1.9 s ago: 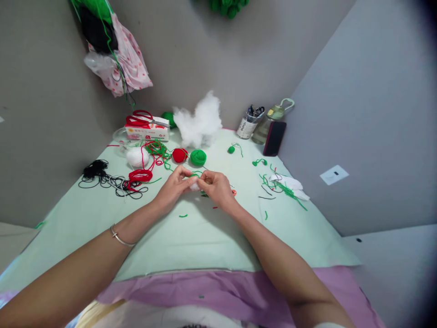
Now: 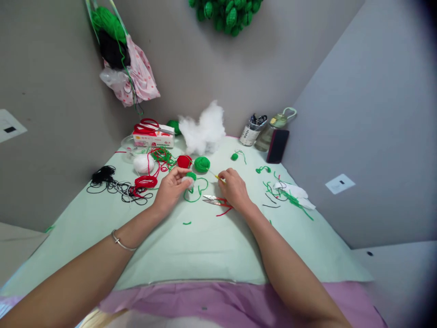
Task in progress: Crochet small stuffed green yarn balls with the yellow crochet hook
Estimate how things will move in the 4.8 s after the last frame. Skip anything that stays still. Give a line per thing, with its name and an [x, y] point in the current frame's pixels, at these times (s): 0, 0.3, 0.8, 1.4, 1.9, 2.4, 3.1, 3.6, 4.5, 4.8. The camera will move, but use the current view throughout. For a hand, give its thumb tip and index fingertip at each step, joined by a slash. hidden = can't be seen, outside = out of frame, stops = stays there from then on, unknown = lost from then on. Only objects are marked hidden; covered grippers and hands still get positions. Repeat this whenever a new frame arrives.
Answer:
small green crocheted ball with yarn tail: [191, 177] [190, 177] [191, 178] [195, 180] [192, 178] [176, 166] [198, 180] [200, 179] [194, 180] [198, 182]
yellow crochet hook: [221, 179] [210, 182] [201, 191] [207, 196] [212, 202] [204, 229] [206, 187] [207, 190] [207, 197] [209, 201]
small wad of white stuffing: [186, 181] [186, 182] [191, 187] [191, 186] [187, 183] [191, 185] [196, 187] [200, 186] [196, 189] [198, 193]
left hand: [195, 180]/[190, 173] [194, 182]/[190, 174] [195, 182]/[190, 175] [197, 181]/[194, 179] [195, 179]/[192, 174] [180, 169]/[177, 164] [199, 182]/[198, 178] [202, 182]/[202, 176] [199, 185]/[197, 178] [199, 184]/[199, 182]
right hand: [221, 181]/[217, 180] [210, 183]/[203, 180] [198, 189]/[191, 194] [198, 189]/[196, 196] [197, 190]/[190, 195] [186, 217]/[174, 227] [194, 185]/[202, 196] [197, 185]/[199, 195] [201, 189]/[197, 196] [201, 188]/[199, 196]

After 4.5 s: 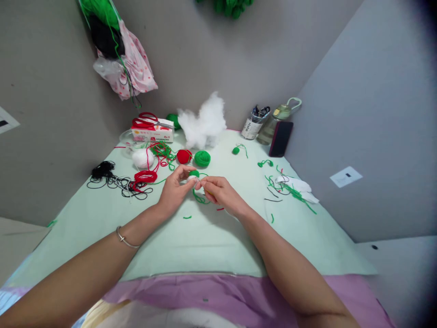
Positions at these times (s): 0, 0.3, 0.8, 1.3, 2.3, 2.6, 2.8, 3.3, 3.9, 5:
yellow crochet hook: [207, 190] [209, 195] [214, 205] [239, 179] stops
small wad of white stuffing: [196, 183] [199, 187] [187, 176] [192, 176] [201, 184] [199, 186] [195, 184] [201, 183] [193, 182] [197, 186]
left hand: [199, 179]/[196, 172] [199, 178]/[199, 176] [192, 170]/[193, 166] [194, 170]/[195, 166] [202, 177]/[198, 174] [202, 178]/[193, 175] [198, 176]/[191, 176] [205, 179]/[199, 175] [197, 175]/[192, 174] [204, 179]/[194, 176]
right hand: [201, 183]/[197, 190] [201, 182]/[199, 190] [193, 198]/[187, 212] [208, 180]/[205, 172] [203, 180]/[211, 188] [201, 184]/[206, 192] [196, 184]/[198, 192] [203, 178]/[207, 187] [205, 177]/[210, 186] [203, 182]/[204, 192]

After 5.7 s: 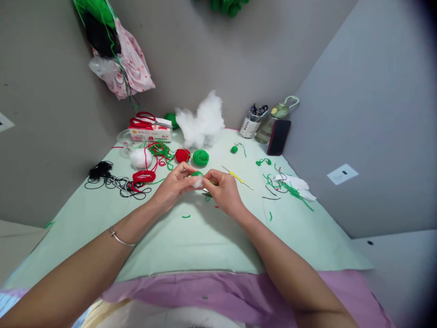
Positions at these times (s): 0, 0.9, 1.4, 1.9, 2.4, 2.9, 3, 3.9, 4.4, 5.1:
small green crocheted ball with yarn tail: [197, 174] [196, 177] [198, 175] [194, 178] [199, 180] [204, 184] [204, 185] [196, 174] [195, 177] [196, 178]
right hand: [201, 180]/[205, 187] [201, 183]/[204, 188] [201, 181]/[203, 187] [197, 188]/[196, 192] [204, 177]/[205, 177] [203, 178]/[208, 185] [203, 176]/[208, 186] [196, 179]/[204, 189] [197, 185]/[197, 192] [198, 182]/[202, 188]

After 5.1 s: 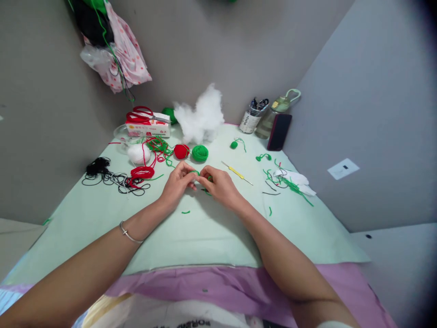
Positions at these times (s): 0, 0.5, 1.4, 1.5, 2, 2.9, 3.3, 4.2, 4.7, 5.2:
small green crocheted ball with yarn tail: [195, 174] [197, 168] [194, 168] [193, 170] [194, 167] [194, 170] [193, 172] [187, 167] [188, 167] [190, 170]
yellow crochet hook: [236, 172] [236, 172] [236, 172] [236, 172] [236, 172] [236, 172] [236, 172] [231, 168] [222, 180] [216, 191]
left hand: [200, 175]/[193, 172] [202, 170]/[201, 163] [198, 169]/[194, 167] [199, 171]/[193, 168] [197, 169]/[198, 167] [199, 172]/[195, 168] [198, 172]/[196, 169] [192, 165]/[186, 162] [193, 169]/[192, 163] [195, 171]/[194, 164]
right hand: [198, 178]/[202, 183] [199, 169]/[201, 183] [196, 171]/[199, 184] [195, 175]/[196, 186] [198, 170]/[200, 183] [196, 176]/[197, 188] [195, 176]/[198, 188] [224, 164]/[220, 160] [218, 174]/[211, 173] [199, 175]/[195, 183]

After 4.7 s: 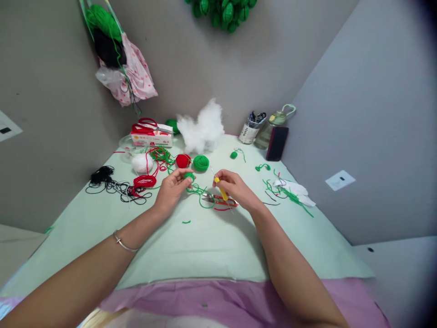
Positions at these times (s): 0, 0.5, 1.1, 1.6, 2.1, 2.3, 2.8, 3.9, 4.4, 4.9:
small green crocheted ball with yarn tail: [190, 177] [192, 179] [194, 180] [192, 180] [185, 173] [189, 176] [195, 181] [196, 183] [195, 185] [196, 187]
yellow crochet hook: [222, 190] [216, 201] [220, 197] [213, 205] [215, 208] [233, 176] hidden [240, 186] stops
left hand: [195, 179]/[193, 173] [197, 180]/[196, 174] [199, 181]/[199, 176] [193, 181]/[196, 177] [189, 175]/[187, 168] [191, 176]/[188, 171] [200, 180]/[193, 176] [202, 184]/[197, 181] [203, 187]/[197, 185] [200, 184]/[198, 184]
right hand: [219, 184]/[212, 182] [200, 185]/[197, 192] [202, 184]/[199, 190] [195, 189]/[192, 197] [197, 196]/[187, 203] [229, 175]/[224, 175] [210, 174]/[210, 183] [200, 188]/[199, 195] [199, 190]/[201, 197] [200, 185]/[201, 192]

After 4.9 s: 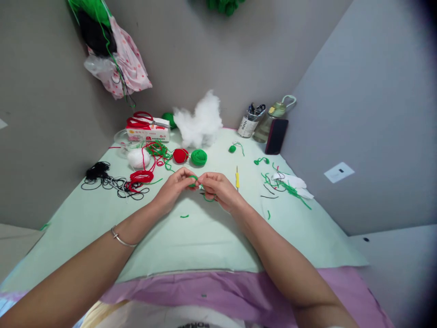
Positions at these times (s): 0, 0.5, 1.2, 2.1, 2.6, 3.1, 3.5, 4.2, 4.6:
small green crocheted ball with yarn tail: [193, 181] [195, 176] [177, 168] [194, 177] [193, 177] [187, 173] [194, 176] stops
yellow crochet hook: [237, 179] [237, 179] [237, 179] [237, 179] [237, 179] [237, 179] [232, 177] [235, 158] [231, 159]
left hand: [198, 178]/[196, 179] [198, 185]/[201, 174] [183, 171]/[176, 166] [197, 184]/[196, 176] [197, 181]/[194, 175] [192, 177]/[189, 171] [195, 176]/[193, 173] stops
right hand: [198, 179]/[199, 186] [203, 175]/[203, 182] [237, 158]/[228, 163] [200, 177]/[199, 178] [204, 170]/[197, 173] [189, 193]/[187, 200] [233, 180]/[234, 175] [233, 160]/[232, 157] [232, 157]/[229, 160]

